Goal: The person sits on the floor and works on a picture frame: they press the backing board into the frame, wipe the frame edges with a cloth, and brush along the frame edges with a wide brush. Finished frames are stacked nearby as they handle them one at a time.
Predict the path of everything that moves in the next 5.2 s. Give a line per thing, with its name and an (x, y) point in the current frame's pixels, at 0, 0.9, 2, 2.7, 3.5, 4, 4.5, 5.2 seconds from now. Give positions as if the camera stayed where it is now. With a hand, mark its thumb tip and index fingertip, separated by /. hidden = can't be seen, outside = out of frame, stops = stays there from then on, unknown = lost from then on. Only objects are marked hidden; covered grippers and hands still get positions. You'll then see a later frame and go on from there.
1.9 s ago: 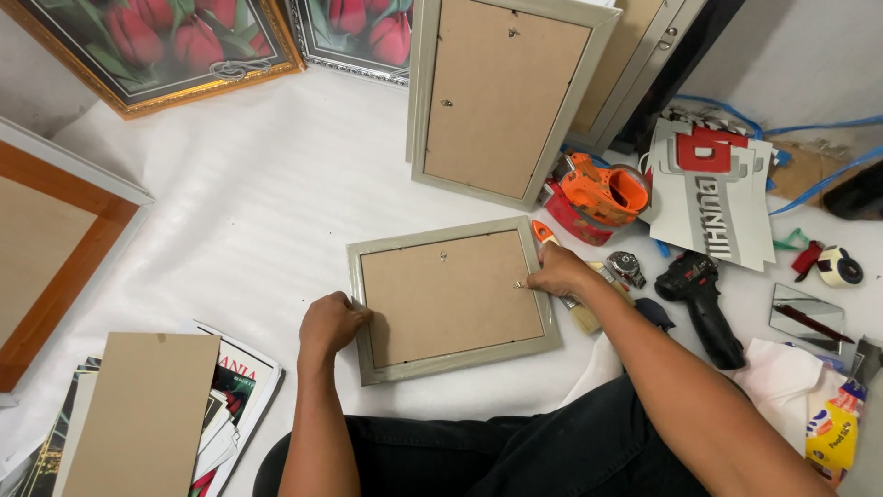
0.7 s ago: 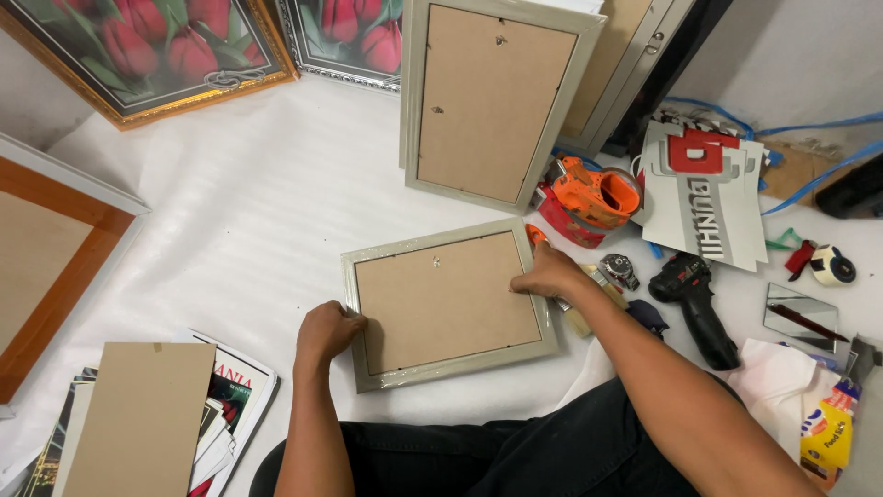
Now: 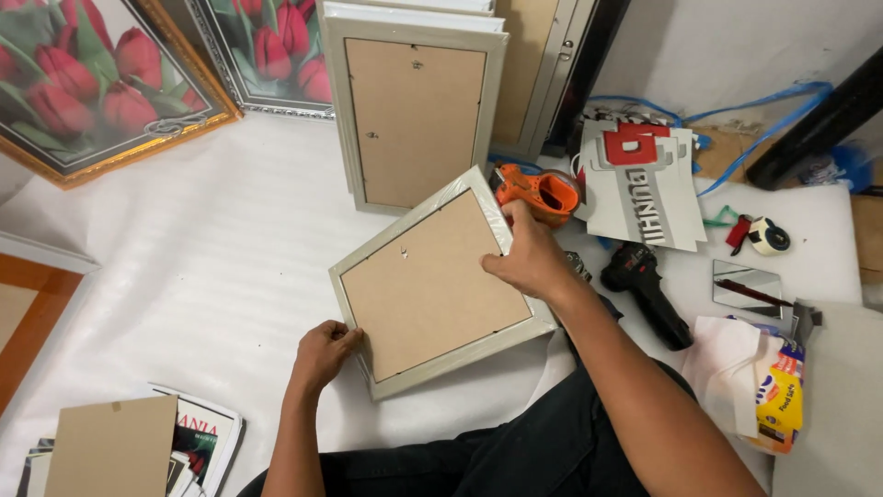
grey picture frame with brown backing: (435, 283) (405, 283) (336, 299) (321, 298) (310, 292) (321, 294) (316, 299) (317, 288)
wide brush with orange-tipped handle: (533, 305) (533, 305) (511, 267) (414, 350) (377, 282) (398, 260) (357, 180) (407, 334)
left hand: (360, 333)/(351, 342) (435, 282)/(378, 221) (348, 303)/(304, 236) (338, 302)/(297, 236) (326, 312)/(291, 239) (305, 316)/(282, 239) (301, 309)/(277, 236) (305, 302)/(281, 236)
right hand: (490, 259)/(503, 219) (522, 183)/(471, 204) (504, 273)/(509, 253) (408, 351)/(414, 343) (389, 268)/(381, 278) (393, 265)/(401, 267) (388, 165)/(369, 178) (433, 320)/(419, 308)

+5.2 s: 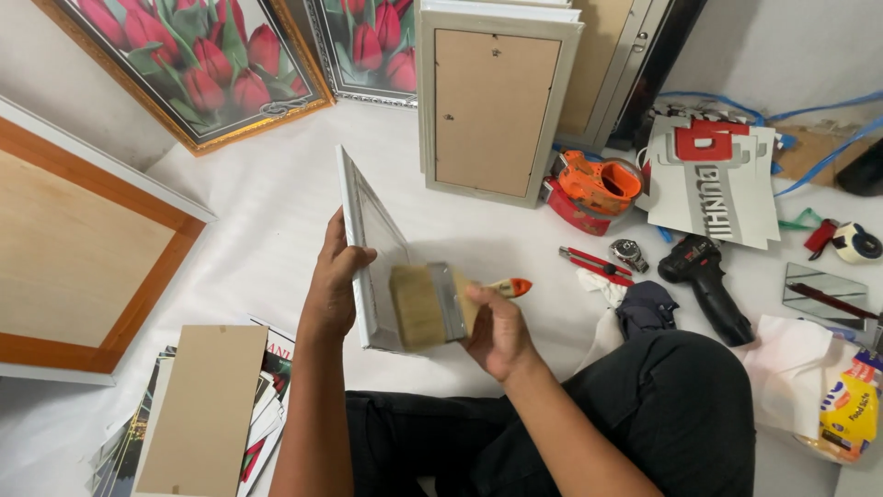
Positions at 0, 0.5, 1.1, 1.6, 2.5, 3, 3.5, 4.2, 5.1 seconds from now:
grey picture frame with brown backing: (377, 248) (381, 255) (383, 253) (378, 242) (381, 248) (384, 245) (380, 250) (399, 252) (487, 266)
wide brush with orange-tipped handle: (450, 301) (463, 324) (478, 264) (435, 264) (447, 167) (455, 232) (500, 323) stops
left hand: (367, 256)/(352, 204) (370, 255)/(354, 204) (378, 253)/(360, 202) (381, 257)/(360, 203) (398, 247)/(371, 195) (397, 247)/(371, 194) (391, 249)/(366, 198) (422, 241)/(386, 190) (413, 304)/(392, 304)
right hand: (474, 290)/(463, 282) (459, 326)/(462, 309) (474, 247)/(477, 238) (452, 252)/(435, 233) (477, 153)/(471, 155) (461, 225)/(465, 221) (486, 313)/(499, 294) (477, 278)/(460, 236) (543, 236)/(558, 223)

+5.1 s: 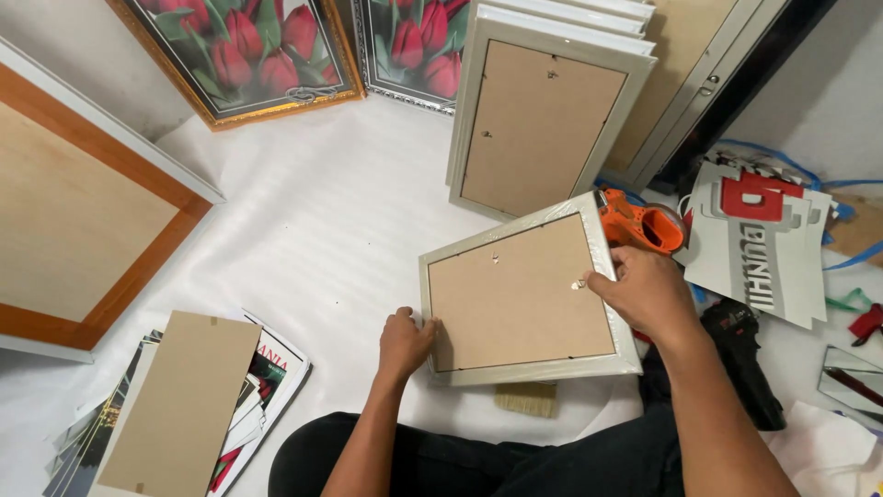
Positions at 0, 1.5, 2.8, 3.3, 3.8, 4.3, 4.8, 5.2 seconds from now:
grey picture frame with brown backing: (521, 297) (417, 316) (424, 312) (424, 312) (448, 311) (456, 316) stops
wide brush with orange-tipped handle: (526, 396) (526, 396) (551, 380) (568, 404) stops
left hand: (433, 321)/(410, 315) (346, 328)/(330, 340) (348, 317)/(331, 316) (349, 318)/(330, 309) (374, 319)/(357, 314) (381, 326)/(367, 327) (379, 322)/(347, 308) (402, 310)/(361, 275)
right hand: (594, 279)/(608, 266) (499, 322)/(510, 283) (550, 368)/(546, 353) (552, 354)/(551, 350) (523, 312)/(539, 298) (518, 288)/(540, 227) (589, 398)/(580, 378) (557, 362)/(553, 320)

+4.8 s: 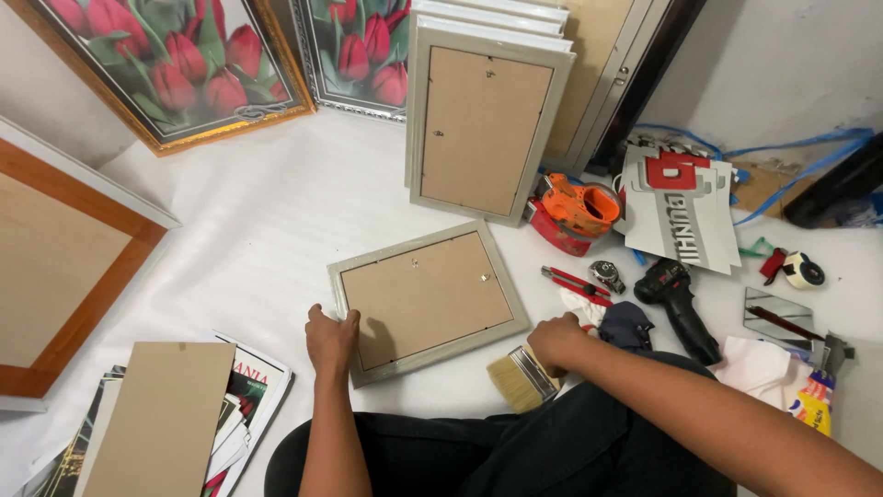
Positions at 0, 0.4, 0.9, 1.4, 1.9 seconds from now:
left hand: (353, 317)/(319, 310) (378, 294)/(334, 268) (475, 320)/(421, 267) (379, 304)/(346, 283) (334, 321)/(310, 313)
right hand: (556, 367)/(547, 351) (525, 332)/(517, 298) (497, 303)/(503, 220) (548, 381)/(544, 355) (565, 343)/(547, 333)

